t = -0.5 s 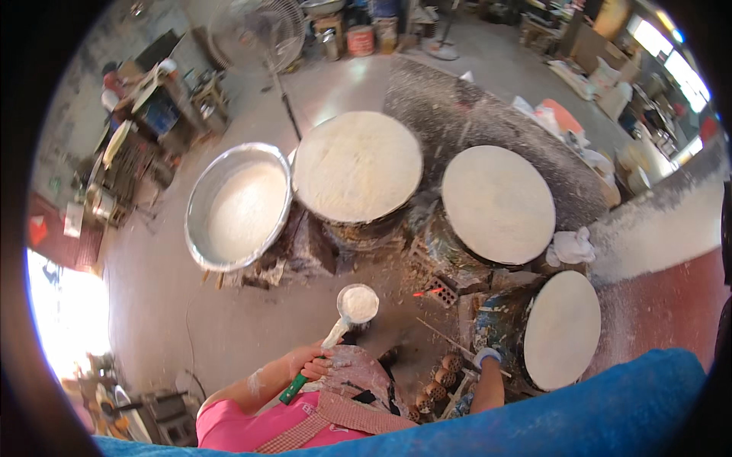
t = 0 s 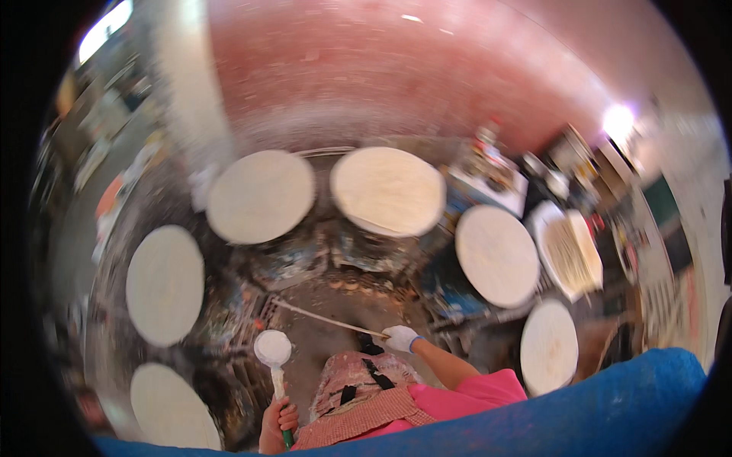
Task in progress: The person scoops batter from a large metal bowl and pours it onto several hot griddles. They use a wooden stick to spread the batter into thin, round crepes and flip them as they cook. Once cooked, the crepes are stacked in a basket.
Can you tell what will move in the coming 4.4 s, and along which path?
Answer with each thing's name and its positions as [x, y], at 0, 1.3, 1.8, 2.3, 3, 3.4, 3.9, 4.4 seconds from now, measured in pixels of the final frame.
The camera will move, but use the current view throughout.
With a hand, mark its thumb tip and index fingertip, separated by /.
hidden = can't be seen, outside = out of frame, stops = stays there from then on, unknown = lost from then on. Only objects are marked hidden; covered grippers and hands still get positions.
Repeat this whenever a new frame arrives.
metal ladle with green handle: [276, 371] [388, 359] [423, 356] [419, 361] [379, 454] outside outside hidden
thin wooden stick: [332, 321] hidden [650, 279] [611, 280] hidden hidden hidden hidden
round cooked crepe: [549, 346] [599, 316] [608, 237] [578, 249] hidden hidden hidden hidden
flat wooden batter spreader: hidden hidden hidden hidden [410, 301] outside outside outside
left hand: [284, 398]/[286, 393] [382, 382]/[387, 370] [421, 371]/[424, 359] [426, 372]/[426, 362] [389, 456]/[391, 455] outside outside unknown
right hand: [383, 341]/[382, 339] [617, 321]/[618, 323] [624, 277]/[621, 279] [586, 283]/[582, 282] [446, 301]/[437, 286] outside outside outside

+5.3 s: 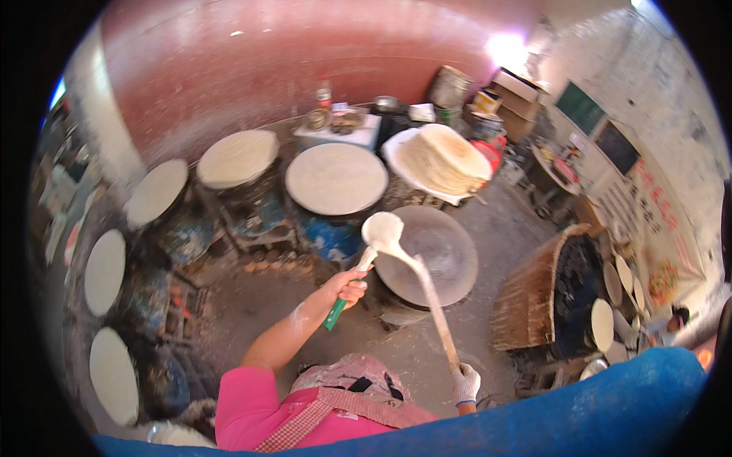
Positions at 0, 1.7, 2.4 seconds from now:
metal ladle with green handle: [367, 258] [299, 271] [303, 293]
flat wooden batter spreader: [438, 314] [455, 260] [451, 255]
left hand: [364, 272]/[370, 266] [293, 299]/[296, 280] [301, 322]/[301, 310]
right hand: [453, 368]/[457, 366] [443, 292]/[443, 292] [458, 288]/[457, 287]

